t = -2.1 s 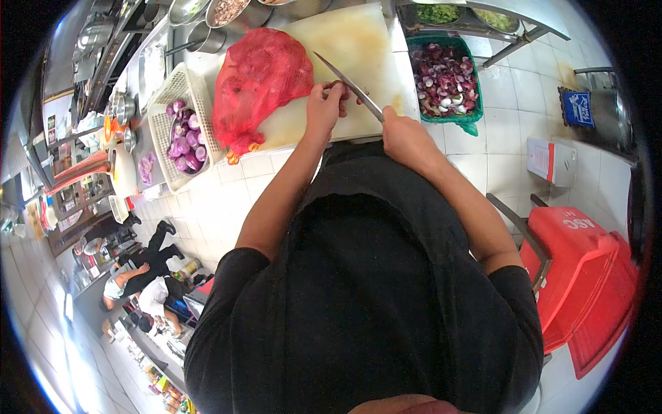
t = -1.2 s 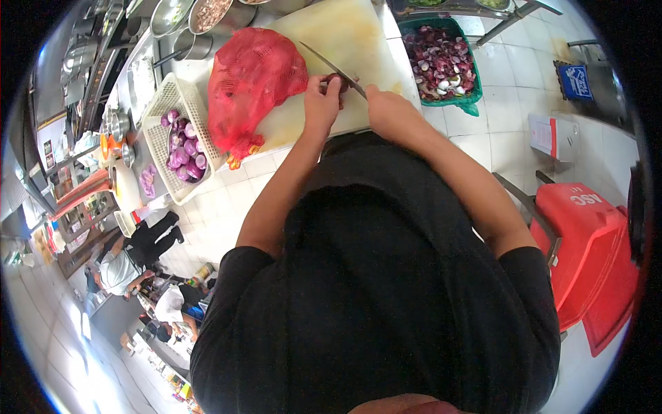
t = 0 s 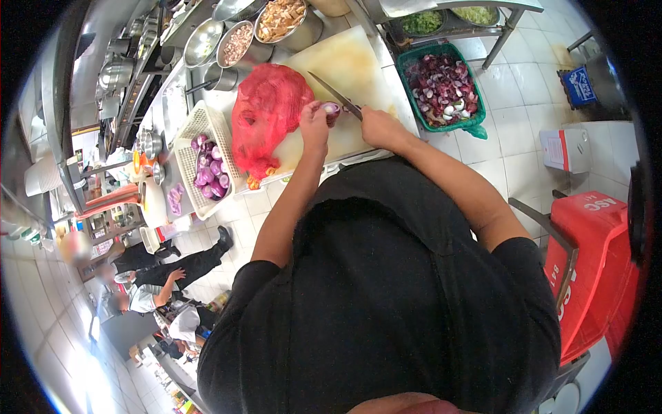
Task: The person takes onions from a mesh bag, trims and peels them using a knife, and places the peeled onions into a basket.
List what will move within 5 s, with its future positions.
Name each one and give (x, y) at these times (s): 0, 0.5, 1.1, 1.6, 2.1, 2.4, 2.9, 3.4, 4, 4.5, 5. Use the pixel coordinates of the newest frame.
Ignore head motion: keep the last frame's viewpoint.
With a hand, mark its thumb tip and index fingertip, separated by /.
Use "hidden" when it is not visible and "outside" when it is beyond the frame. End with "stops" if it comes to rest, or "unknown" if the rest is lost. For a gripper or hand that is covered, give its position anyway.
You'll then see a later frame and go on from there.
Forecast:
chef's knife with black handle: (346, 102) (347, 94) (335, 80) (340, 74) (330, 90) (328, 93) (335, 90) (345, 90) (330, 107) (333, 104) (329, 107)
small red onion: (330, 111) (318, 109) (320, 103) (328, 105) (340, 120) (338, 116) (340, 111) (340, 119) (337, 122) stops
left hand: (323, 108)/(322, 101) (305, 111)/(312, 97) (303, 106)/(321, 94) (318, 108)/(330, 94) (340, 126)/(341, 108) (339, 123)/(331, 99) (338, 118)/(328, 99) (335, 123)/(334, 109) (334, 124)/(334, 113) (330, 125)/(333, 113) (330, 123)/(326, 113)
right hand: (368, 124)/(369, 120) (363, 103)/(350, 113) (355, 84)/(327, 100) (363, 78)/(352, 122) (342, 79)/(353, 115) (347, 88)/(360, 121) (348, 93)/(348, 110) (354, 92)/(355, 112) (343, 98)/(355, 124) (346, 98)/(352, 123) (340, 104)/(345, 121)

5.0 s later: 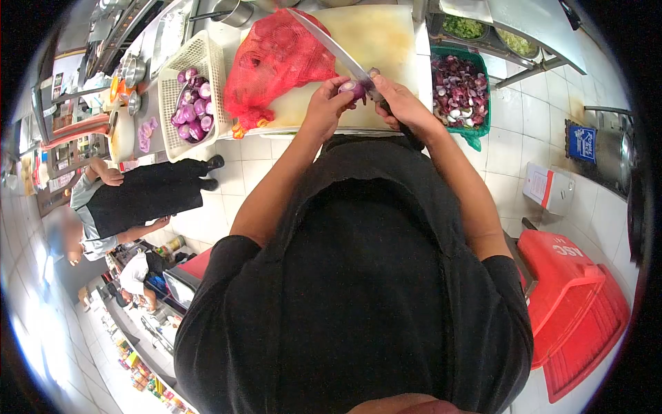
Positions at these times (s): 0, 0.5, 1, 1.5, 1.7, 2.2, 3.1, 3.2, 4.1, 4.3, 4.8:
chef's knife with black handle: (360, 76) (365, 75) (349, 85) (356, 76) (354, 76) (356, 75) (348, 80) (360, 76) (382, 73) (396, 75) (389, 120)
small red onion: (353, 91) (352, 91) (347, 96) (347, 92) (348, 95) (350, 91) (353, 101) (356, 103) (352, 99) (333, 98) (298, 94)
left hand: (351, 92)/(348, 79) (346, 92)/(348, 77) (352, 100)/(349, 85) (340, 89)/(340, 80) (342, 88)/(344, 81) (343, 86)/(349, 81) (354, 98)/(352, 88) (355, 99)/(353, 86) (354, 98)/(341, 80) (335, 97)/(321, 84) (294, 92)/(289, 84)
right hand: (375, 76)/(371, 96) (380, 78)/(370, 90) (366, 85)/(365, 104) (369, 80)/(369, 102) (370, 82)/(368, 102) (372, 80)/(372, 105) (368, 85)/(371, 105) (372, 81)/(375, 103) (390, 68)/(387, 82) (403, 85)/(403, 92) (398, 134)/(399, 145)

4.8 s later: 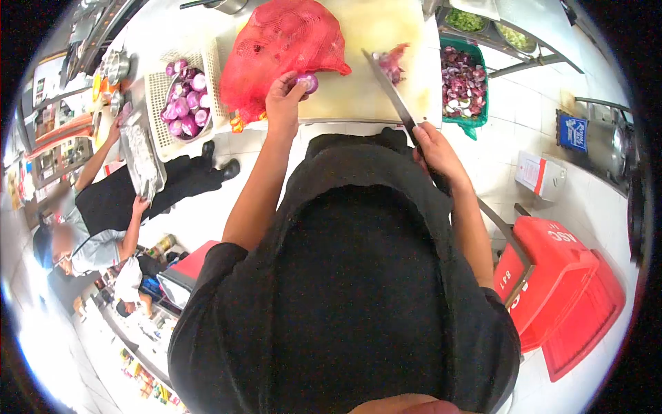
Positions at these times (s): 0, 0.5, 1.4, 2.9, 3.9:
chef's knife with black handle: (404, 114) (405, 108) (395, 97) (400, 103) (383, 98)
small red onion: (307, 84) (252, 95) (154, 103) hidden hidden
dark red onion: hidden hidden hidden (248, 52) (360, 76)
left hand: (304, 82)/(297, 74) (252, 96)/(247, 84) (154, 101)/(149, 100) (254, 57)/(246, 43) (371, 81)/(361, 71)
right hand: (415, 129)/(414, 139) (413, 116)/(413, 131) (397, 108)/(398, 120) (395, 123)/(398, 127) (398, 144)/(399, 106)

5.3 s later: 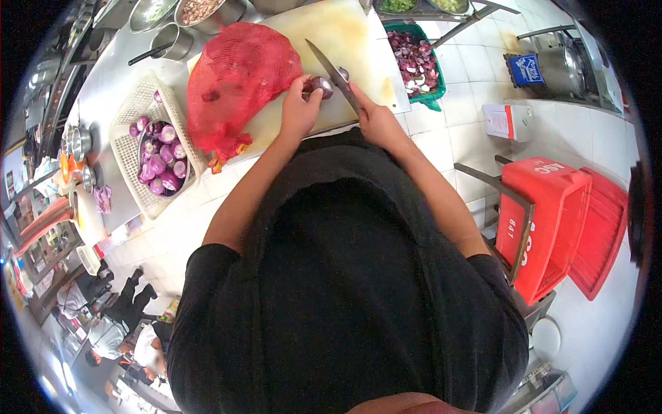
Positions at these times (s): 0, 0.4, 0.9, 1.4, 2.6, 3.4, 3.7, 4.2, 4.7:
chef's knife with black handle: (343, 88) (363, 86) (363, 91) (355, 95) (339, 77) (354, 84) (363, 82) (355, 76) (347, 61)
dark red onion: (321, 88) (318, 91) (327, 84) (329, 84) (329, 83) (314, 81) (312, 79) (326, 79) (323, 74)
left hand: (320, 91)/(312, 78) (321, 102)/(319, 87) (330, 78)/(325, 79) (334, 79)/(327, 77) (334, 78)/(325, 75) (302, 78)/(308, 68) (300, 77)/(307, 65) (322, 76)/(322, 67) (322, 75)/(314, 62)
right hand: (361, 111)/(353, 84) (376, 108)/(369, 80) (381, 121)/(373, 88) (382, 129)/(368, 95) (356, 105)/(349, 76) (366, 103)/(361, 71) (366, 98)/(365, 78) (368, 83)/(359, 97) (361, 66)/(352, 95)

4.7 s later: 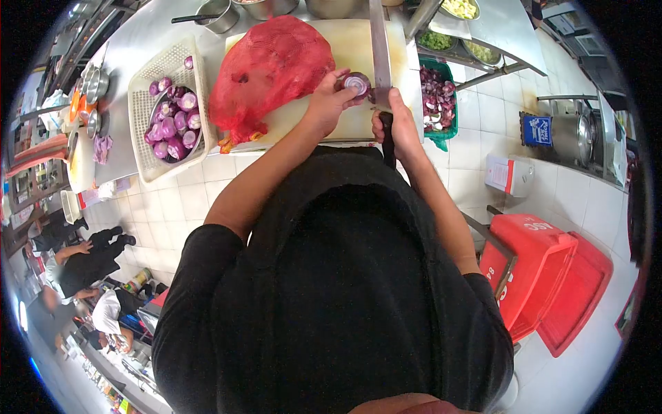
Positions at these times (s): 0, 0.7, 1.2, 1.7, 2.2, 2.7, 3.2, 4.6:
chef's knife with black handle: (383, 81) (384, 74) (383, 72) (383, 88) (378, 80) (393, 77) (388, 77) (374, 93)
dark red onion: (356, 87) (345, 81) (355, 85) (345, 85) (342, 84) (350, 89) (359, 101) (355, 114)
left hand: (355, 88)/(350, 74) (343, 79)/(340, 70) (351, 83)/(351, 76) (337, 83)/(341, 77) (331, 80)/(339, 70) (337, 82)/(358, 75) (349, 94)/(371, 91) (360, 123)/(359, 95)
right hand: (394, 89)/(379, 113) (398, 89)/(373, 115) (395, 92)/(371, 116) (396, 88)/(380, 112) (393, 93)/(377, 95) (411, 93)/(371, 81) (401, 98)/(366, 98) (392, 100)/(381, 134)

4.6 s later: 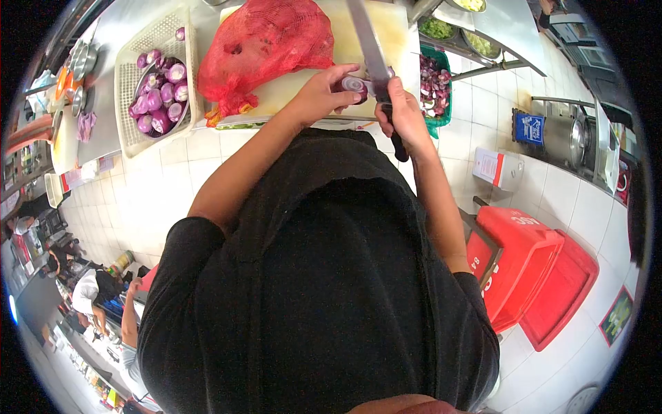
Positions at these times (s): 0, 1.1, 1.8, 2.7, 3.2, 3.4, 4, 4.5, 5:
chef's knife with black handle: (376, 68) (348, 58) (373, 65) (359, 65) (369, 62) (360, 65) (352, 60) (375, 55) (364, 56)
dark red onion: (354, 89) (329, 84) (343, 72) (342, 70) (345, 74) (345, 72) (343, 74) (348, 81) (344, 80)
left hand: (359, 97)/(359, 70) (327, 80)/(331, 73) (343, 69)/(340, 60) (343, 68)/(343, 57) (344, 69)/(346, 60) (346, 69)/(346, 60) (347, 66)/(349, 60) (350, 78)/(349, 67) (347, 78)/(348, 69)
right hand: (396, 76)/(381, 111) (365, 68)/(359, 96) (380, 70)/(375, 85) (377, 63)/(372, 103) (384, 67)/(376, 100) (373, 69)/(363, 92) (369, 69)/(361, 92) (387, 59)/(385, 90) (379, 62)/(374, 85)

